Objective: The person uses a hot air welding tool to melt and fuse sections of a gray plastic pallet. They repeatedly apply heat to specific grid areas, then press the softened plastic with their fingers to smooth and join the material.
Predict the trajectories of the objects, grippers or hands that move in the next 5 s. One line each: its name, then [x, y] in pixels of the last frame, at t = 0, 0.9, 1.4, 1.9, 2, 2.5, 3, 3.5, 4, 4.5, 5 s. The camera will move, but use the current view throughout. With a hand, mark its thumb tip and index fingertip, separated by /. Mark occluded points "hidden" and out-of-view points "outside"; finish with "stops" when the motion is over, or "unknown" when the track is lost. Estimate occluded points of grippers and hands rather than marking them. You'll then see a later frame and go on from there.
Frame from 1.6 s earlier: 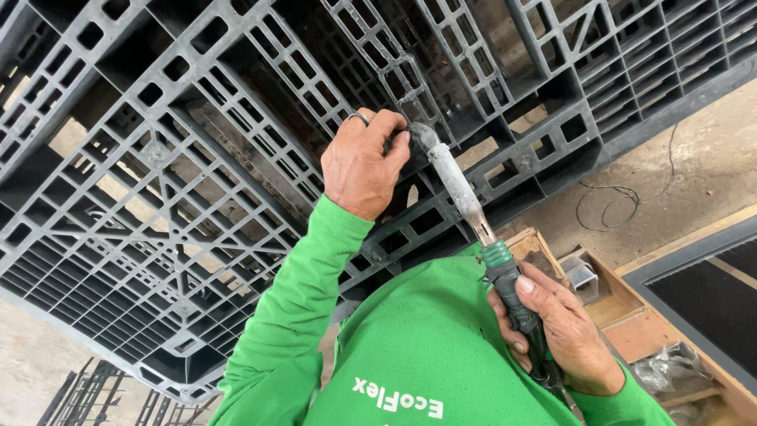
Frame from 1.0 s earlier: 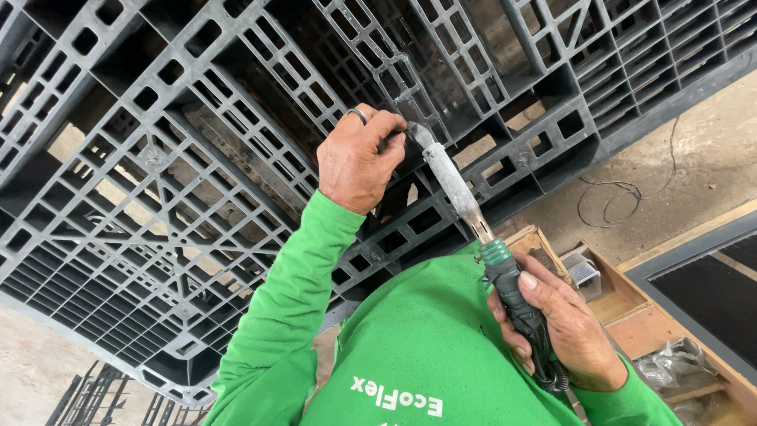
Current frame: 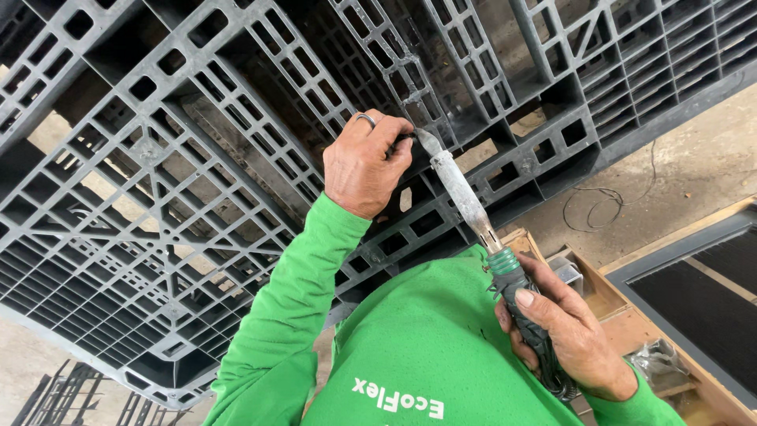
green-handled welding iron: [494, 248] [495, 236] [501, 239] [502, 240] [501, 240] [498, 238] [490, 239] [509, 236] [504, 238] stops
black plastic filler strip: [405, 137] [403, 137] [405, 138] [406, 136] [406, 136] [408, 134] [407, 135] [390, 138] stops
left hand: [408, 141]/[407, 131] [406, 138]/[404, 131] [408, 138]/[405, 134] [408, 138]/[404, 131] [408, 137]/[405, 131] [409, 135]/[405, 132] [404, 137]/[399, 135] [396, 142]/[388, 134] stops
right hand: [524, 292]/[505, 258] [520, 286]/[514, 237] [527, 286]/[521, 241] [524, 287]/[522, 241] [522, 288]/[521, 240] [517, 290]/[521, 237] [506, 290]/[515, 236] [544, 286]/[528, 244] [526, 290]/[526, 243] [532, 286]/[524, 241] [523, 286]/[520, 240]

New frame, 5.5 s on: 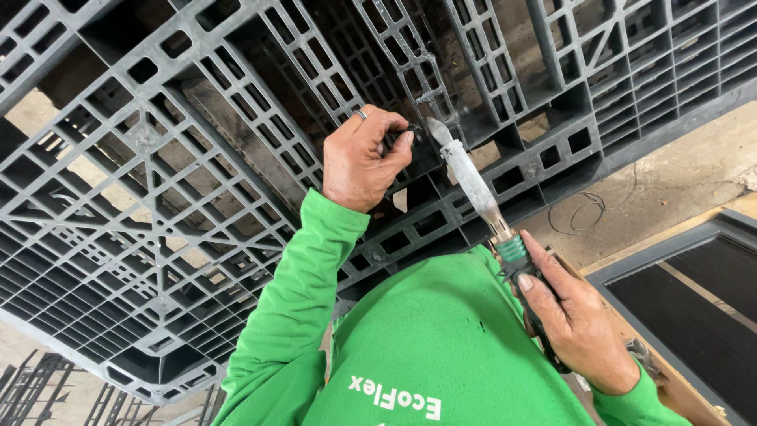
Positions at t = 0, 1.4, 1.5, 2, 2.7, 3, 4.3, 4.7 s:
green-handled welding iron: [503, 234] [555, 194] [562, 182] [567, 210] [552, 229] [518, 247] [510, 209] [512, 214]
black plastic filler strip: [402, 131] [398, 128] [399, 126] [399, 125] [399, 127] [403, 125] [411, 97] [413, 98]
left hand: [410, 136]/[403, 128] [407, 133]/[399, 124] [406, 133]/[399, 124] [407, 130]/[400, 120] [408, 130]/[401, 122] [411, 128]/[404, 119] [408, 105]/[407, 92] [407, 108]/[411, 83]
right hand: [524, 284]/[524, 237] [642, 260]/[579, 211] [666, 245]/[591, 203] [648, 284]/[597, 225] [580, 297]/[586, 240] [553, 302]/[547, 258] [538, 265]/[533, 216] [539, 272]/[536, 222]

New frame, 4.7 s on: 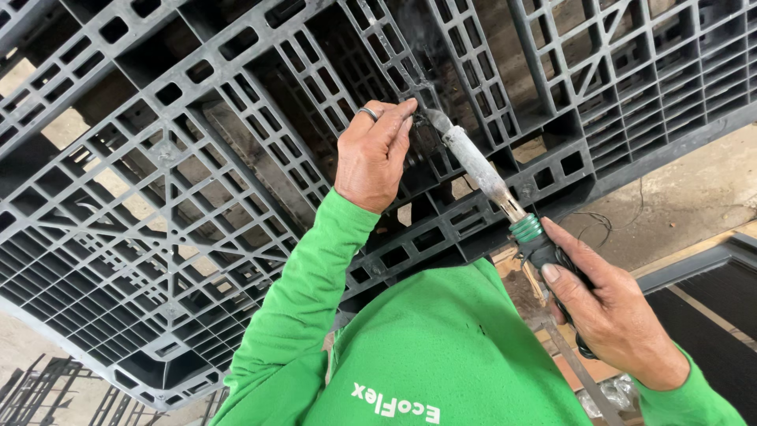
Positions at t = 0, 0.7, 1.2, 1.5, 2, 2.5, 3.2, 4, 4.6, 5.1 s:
green-handled welding iron: [518, 218] [508, 222] [499, 224] [502, 223] [502, 232] [503, 224] [504, 218] [501, 211] [497, 203] [513, 182]
black plastic filler strip: [414, 112] [414, 115] [409, 114] [408, 115] [406, 115] [406, 120] [404, 120] [409, 119] [398, 120] [362, 139]
left hand: [409, 122]/[411, 99] [414, 119]/[410, 111] [413, 119]/[406, 118] [412, 119]/[403, 120] [409, 119]/[402, 118] [408, 131]/[405, 107] [407, 129]/[401, 113] [413, 132]/[407, 115] [400, 128]/[396, 111] [368, 143]/[360, 134]
right hand: [548, 274]/[543, 225] [540, 279]/[533, 228] [527, 282]/[524, 232] [532, 284]/[530, 232] [529, 295]/[531, 238] [535, 282]/[530, 229] [536, 279]/[529, 228] [531, 268]/[526, 214] [532, 257]/[523, 198] [559, 218]/[543, 172]

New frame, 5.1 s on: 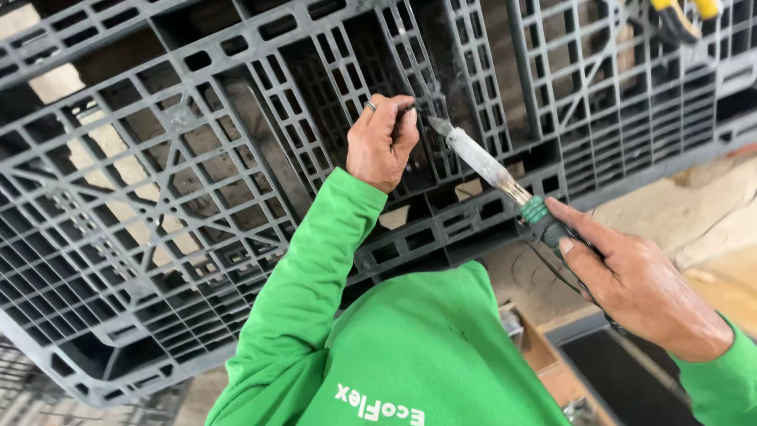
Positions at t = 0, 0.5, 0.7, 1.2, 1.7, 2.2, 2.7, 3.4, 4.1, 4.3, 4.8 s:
green-handled welding iron: [526, 202] [519, 188] [522, 171] [542, 156] [533, 154] [533, 152] [532, 154] [523, 144] [512, 131] [517, 122] [569, 140]
black plastic filler strip: [409, 108] [366, 135] [361, 155] [357, 148] [359, 143] [360, 141] [361, 140] [359, 143] [360, 136] stops
left hand: [414, 114]/[410, 102] [368, 141]/[360, 129] [362, 160]/[355, 148] [360, 151]/[352, 139] [363, 147]/[353, 137] [364, 144]/[355, 136] [364, 144]/[356, 137] [363, 143]/[353, 138] [364, 137]/[353, 132] stops
right hand: [559, 245]/[553, 203] [565, 225]/[552, 177] [580, 208]/[556, 159] [607, 189]/[567, 142] [593, 189]/[564, 142] [595, 188]/[563, 140] [595, 192]/[561, 142] [583, 190]/[544, 133] [645, 145]/[524, 137] [625, 157]/[527, 117] [638, 188]/[622, 132]

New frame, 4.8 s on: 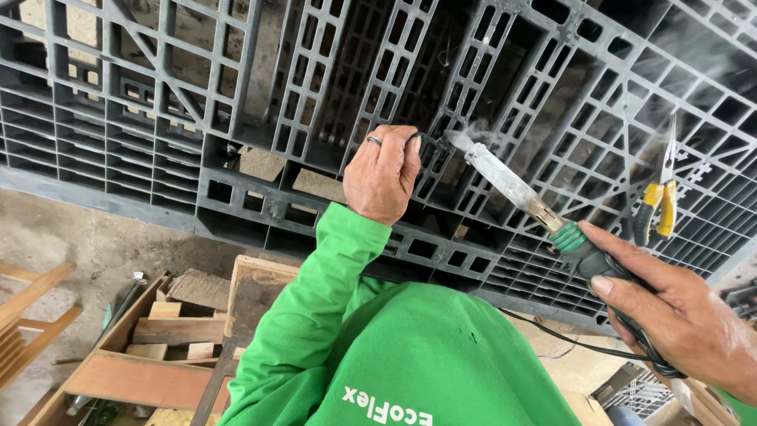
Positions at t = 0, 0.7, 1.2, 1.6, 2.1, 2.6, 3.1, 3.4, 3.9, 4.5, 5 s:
green-handled welding iron: [557, 227] [542, 235] [546, 227] [549, 205] [550, 178] [555, 167] [581, 174] [590, 188] [592, 170] [590, 166] [601, 146]
right hand: [603, 286]/[593, 238] [577, 292]/[574, 242] [582, 295]/[569, 229] [635, 272]/[563, 229] [640, 233]/[566, 204] [658, 211]/[570, 190] [681, 229]/[597, 195] [629, 255]/[617, 190] [681, 230]/[601, 186] [702, 217]/[604, 174] [719, 192]/[618, 160]

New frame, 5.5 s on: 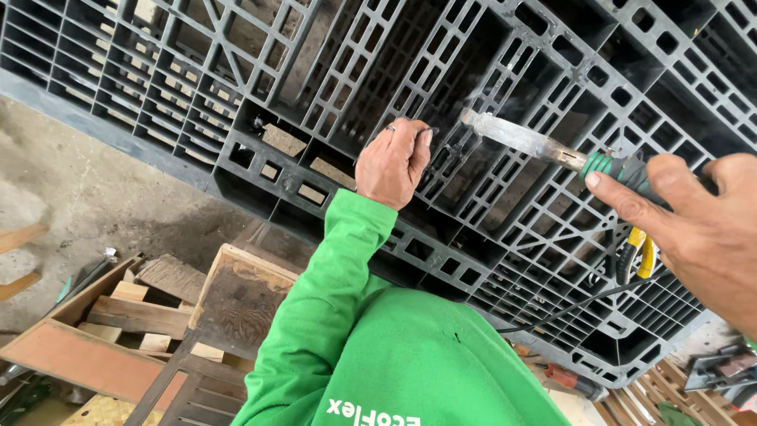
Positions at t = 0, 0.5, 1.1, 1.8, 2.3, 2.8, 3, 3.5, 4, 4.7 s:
green-handled welding iron: [585, 164] [543, 208] [537, 229] [483, 259] [470, 274] [460, 277] [472, 276] [492, 267] [511, 279] [471, 281]
black plastic filler strip: [428, 130] [426, 130] [433, 118] [447, 133] [446, 121] [441, 123] [441, 122] [448, 119] [451, 119] [465, 151]
left hand: [429, 134]/[423, 130] [425, 135]/[420, 132] [425, 121]/[426, 124] [447, 132]/[442, 134] [441, 120]/[447, 118] [438, 121]/[442, 121] [437, 121]/[442, 119] [444, 117]/[447, 116] [447, 118]/[451, 116] [471, 154]/[455, 154]
right hand: [662, 214]/[603, 174] [575, 261]/[568, 218] [542, 296]/[554, 248] [492, 322]/[500, 278] [476, 334]/[485, 292] [451, 336]/[475, 293] [458, 340]/[483, 294] [525, 349]/[496, 292] [542, 355]/[516, 297] [477, 356]/[473, 300]

